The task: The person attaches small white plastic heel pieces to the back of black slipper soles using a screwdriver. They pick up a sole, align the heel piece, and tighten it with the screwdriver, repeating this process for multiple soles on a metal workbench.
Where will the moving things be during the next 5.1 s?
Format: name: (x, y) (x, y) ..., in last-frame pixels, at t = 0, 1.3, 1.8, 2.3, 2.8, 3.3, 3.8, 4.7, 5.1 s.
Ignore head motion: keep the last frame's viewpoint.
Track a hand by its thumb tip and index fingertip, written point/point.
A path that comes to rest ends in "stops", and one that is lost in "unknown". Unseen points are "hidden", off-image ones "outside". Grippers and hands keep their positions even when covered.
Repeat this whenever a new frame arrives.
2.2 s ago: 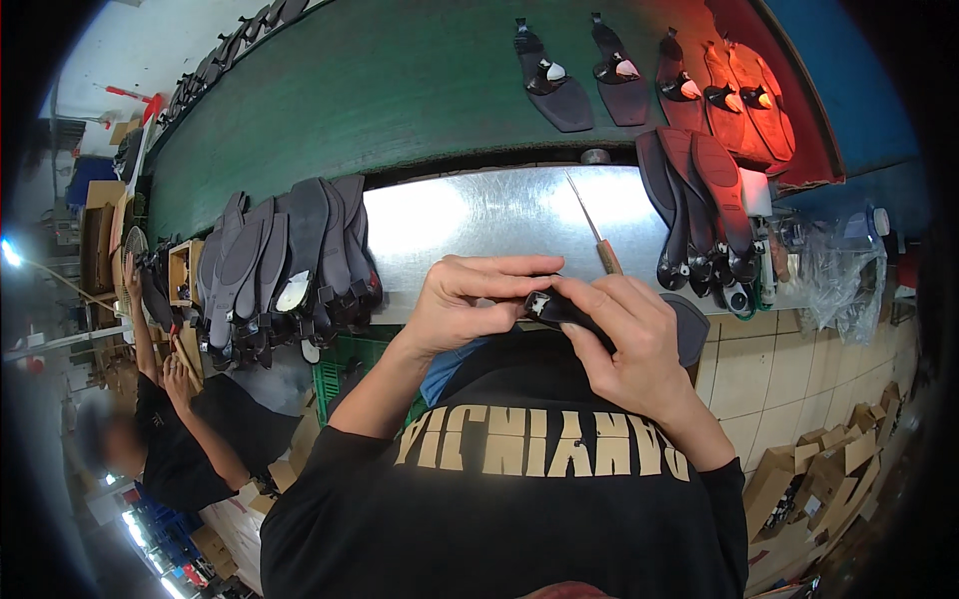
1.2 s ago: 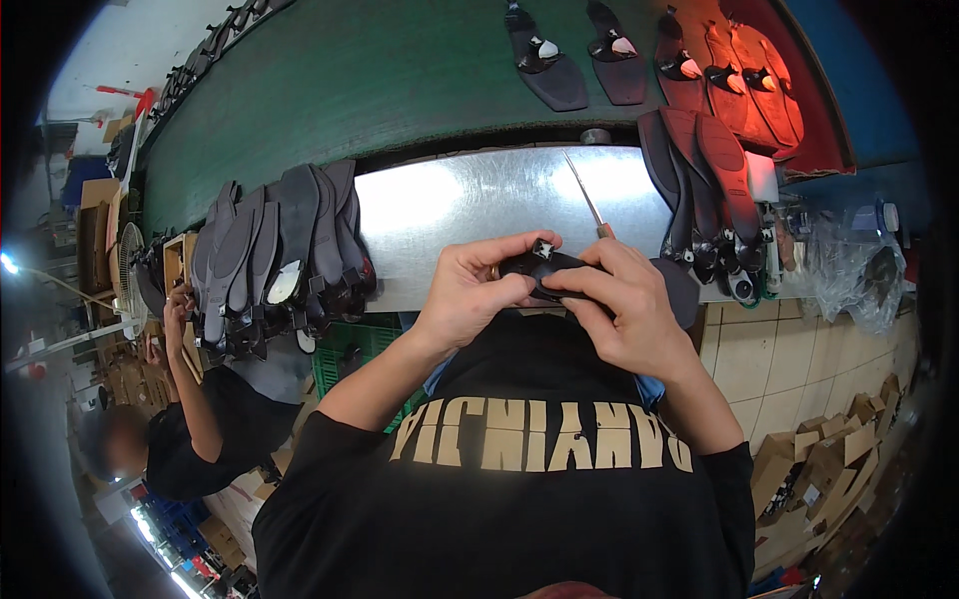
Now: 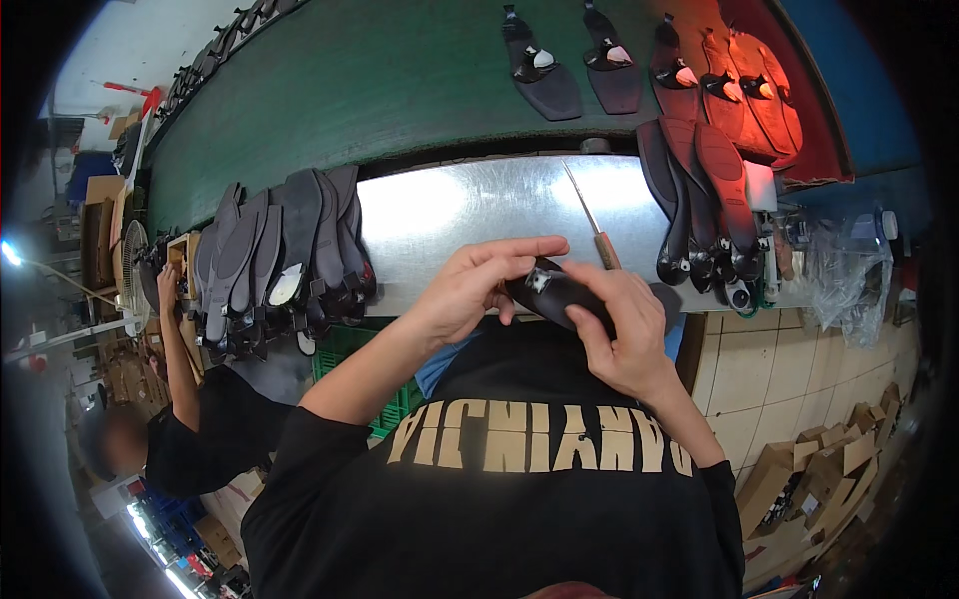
black sole with heel: (577, 299) (551, 312) (469, 150) (555, 182) (569, 195) (576, 204) (584, 228) (496, 154) (531, 131)
wooden-handled screwdriver: (593, 225) (593, 225) (591, 207) (524, 278) (536, 274) (528, 291) (536, 275) (526, 278) (645, 228)
left hand: (525, 260)/(557, 243) (535, 292)/(542, 289) (396, 218)/(413, 203) (489, 218)/(511, 223) (508, 219)/(522, 230) (455, 198)/(521, 225) (418, 200)/(513, 240) (432, 185)/(486, 221) (462, 141)/(526, 170)
right hand: (569, 313)/(573, 281) (557, 304)/(560, 295) (607, 222)/(612, 186) (543, 290)/(538, 243) (552, 286)/(553, 237) (542, 300)/(536, 255) (559, 293)/(549, 279) (545, 297)/(542, 289) (622, 291)/(623, 282)

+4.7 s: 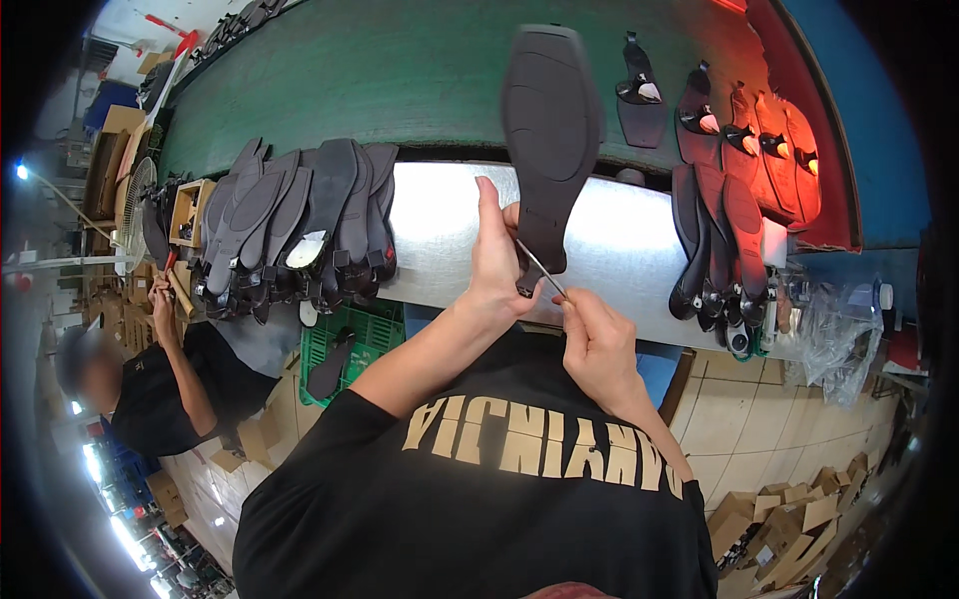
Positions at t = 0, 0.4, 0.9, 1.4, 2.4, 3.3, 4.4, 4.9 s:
black sole with heel: (548, 165) (588, 151) (698, 230) (692, 224) hidden hidden hidden hidden
wooden-handled screwdriver: (556, 288) (667, 262) (758, 240) (752, 236) hidden (694, 464) (666, 478) hidden
stack of black soles: (718, 247) (718, 247) (719, 252) (706, 253) (732, 479) hidden hidden hidden
open cardboard box: hidden hidden (673, 417) (673, 417) (673, 417) (644, 412) (640, 418) (606, 401)
black sole with heel: (581, 89) (581, 89) (581, 89) (581, 89) (581, 89) (581, 89) (537, 74) (404, 66)
left hand: (480, 180)/(527, 226) (523, 145)/(575, 186) (684, 235)/(688, 244) (715, 222)/(708, 234) (729, 451)/(780, 392) (658, 296)/(662, 253) (521, 72)/(519, 56) (397, 54)/(393, 47)
right hand: (568, 309)/(566, 301) (646, 315)/(649, 307) (753, 251)/(750, 277) (742, 248)/(737, 261) (728, 487)/(744, 474) (688, 466)/(692, 464) (661, 483)/(666, 471) (564, 460)/(563, 458)

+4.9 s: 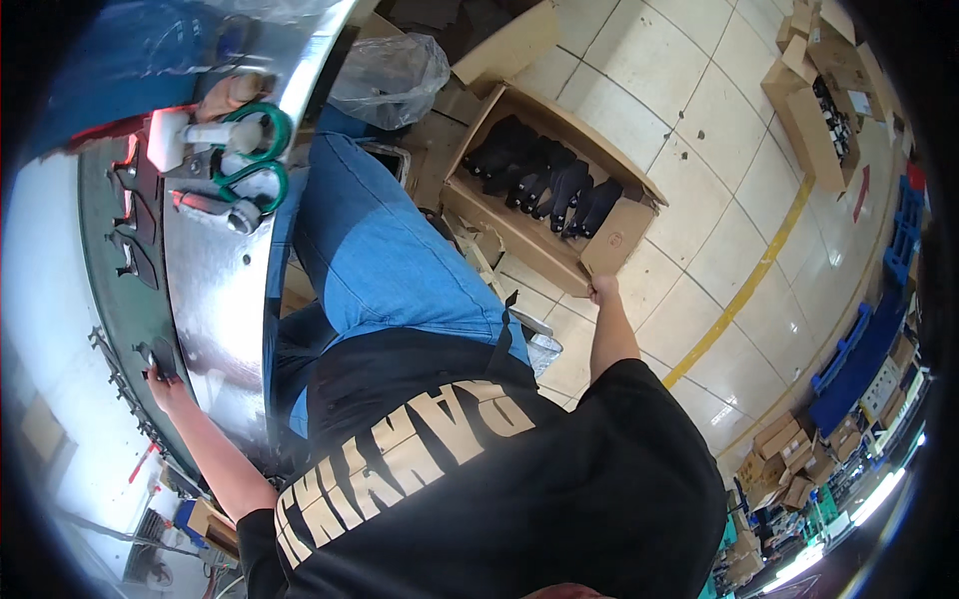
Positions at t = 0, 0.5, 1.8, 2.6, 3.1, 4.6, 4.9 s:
wooden-handled screwdriver: hidden hidden hidden (506, 270) (168, 247) (153, 289) (153, 289)
open cardboard box: (551, 190) (548, 187) (550, 186) (484, 241) hidden hidden hidden
black sole with heel: (157, 364) (152, 355) (163, 375) (166, 379) (204, 394) (191, 403) (193, 404)
left hand: (152, 361)/(150, 360) (146, 353)/(147, 349) (153, 374)/(155, 369) (163, 390)/(157, 384) (199, 400)/(186, 388) (188, 424)/(172, 405) (190, 425)/(174, 405)
right hand: (591, 273)/(589, 272) (576, 291)/(574, 291) (616, 287)/(616, 288) (562, 286)/(545, 272) (220, 218)/(193, 207) (207, 411)/(181, 396) (209, 411)/(183, 397)

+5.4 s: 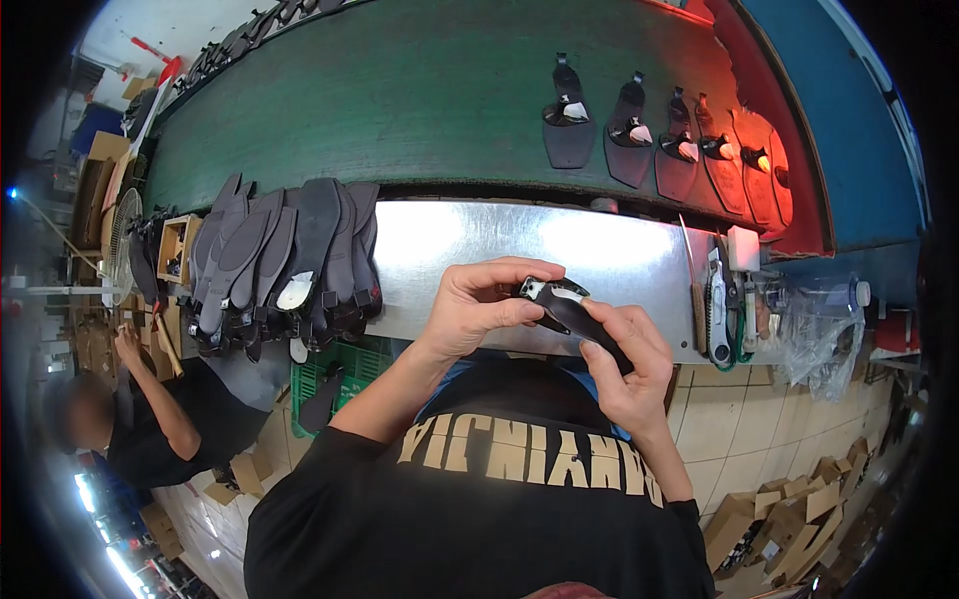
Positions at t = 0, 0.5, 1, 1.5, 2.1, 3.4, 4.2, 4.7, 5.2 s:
wooden-handled screwdriver: (694, 285) (694, 285) (694, 285) (694, 285) (694, 285) (694, 285) (694, 285) (694, 285) (666, 268)
black sole with heel: (577, 319) (574, 332) (582, 340) (583, 325) (575, 337) (563, 343) (558, 351) (581, 342) (549, 261)
left hand: (532, 316)/(544, 276) (515, 327)/(548, 300) (519, 333)/(556, 317) (531, 311)/(559, 274) (536, 323)/(562, 298) (538, 323)/(561, 315) (545, 326)/(550, 328) (525, 316)/(537, 304) (486, 267)/(502, 257)
right hand: (589, 345)/(592, 303) (586, 354)/(585, 313) (581, 355)/(581, 316) (581, 338)/(575, 319) (569, 360)/(567, 337) (572, 342)/(586, 338) (563, 345)/(571, 339) (651, 287)/(652, 282) (675, 281)/(675, 265)

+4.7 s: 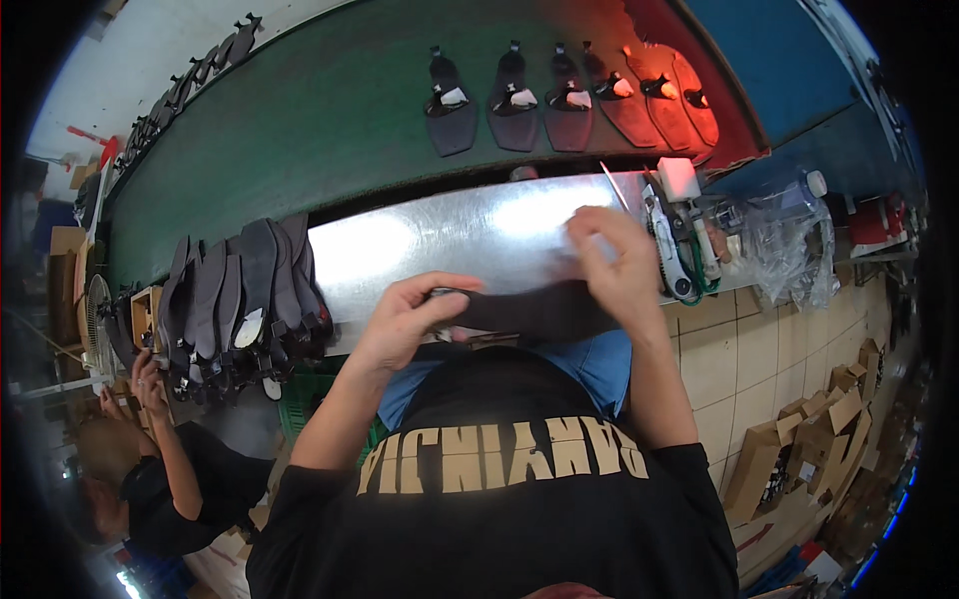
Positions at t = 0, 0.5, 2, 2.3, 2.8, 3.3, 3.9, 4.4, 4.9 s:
wooden-handled screwdriver: (620, 198) (590, 215) (476, 309) (469, 309) (474, 296) (461, 312) (508, 290) (662, 254) (549, 219)
black sole with heel: (524, 311) (483, 242) (510, 272) (510, 273) (454, 180) (428, 211) (504, 192) (620, 218) (616, 215)
black sole with heel: (450, 108) (450, 108) (450, 108) (450, 108) (450, 108) (450, 108) (450, 108) (450, 108) (429, 100)
left hand: (460, 298)/(472, 284) (420, 263)/(436, 250) (381, 255)/(452, 285) (357, 259)/(442, 283) (402, 233)/(438, 258) (393, 237)/(455, 267) (445, 215)/(538, 235) (419, 108)/(396, 96) (439, 115)/(425, 106)
right hand: (582, 239)/(584, 234) (613, 229)/(609, 214) (499, 311)/(474, 306) (498, 318)/(488, 308) (500, 315)/(497, 312) (487, 325)/(495, 326) (508, 300)/(509, 280) (651, 283)/(653, 256) (558, 245)/(558, 218)

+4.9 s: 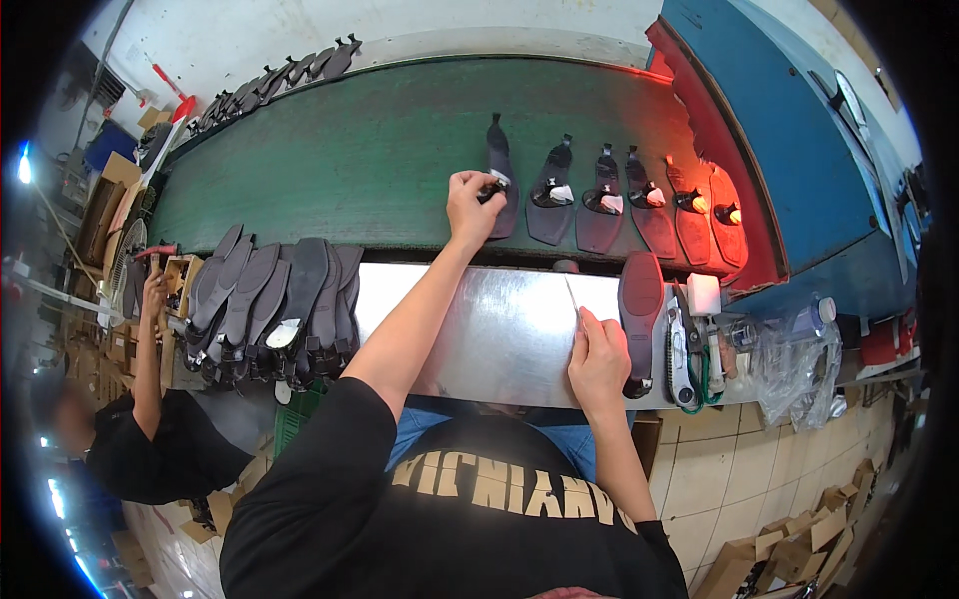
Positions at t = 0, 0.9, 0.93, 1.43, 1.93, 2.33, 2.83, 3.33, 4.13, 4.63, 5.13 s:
wooden-handled screwdriver: (577, 311) (568, 331) stops
black sole with heel: (498, 183) (536, 357) (535, 358) (516, 366) (518, 367) (517, 367) (522, 375) (546, 389) (540, 386) (529, 380) (521, 385)
left hand: (500, 192)/(490, 181) (493, 351)/(504, 324) (491, 352)/(502, 324) (486, 365)/(501, 335) (487, 367)/(503, 337) (489, 370)/(503, 338) (485, 384)/(506, 349) (484, 388)/(516, 364) (493, 382)/(519, 353) (491, 375)/(519, 350) (489, 364)/(515, 359)
right hand: (580, 336)/(585, 312) (550, 399)/(572, 371) (547, 401)/(564, 364) (537, 405)/(542, 365) (536, 405)/(542, 367) (537, 406)/(541, 365) (536, 405)/(533, 364) (535, 405)/(532, 366) (525, 409)/(523, 391) (519, 405)/(522, 391) (527, 396)/(534, 382)

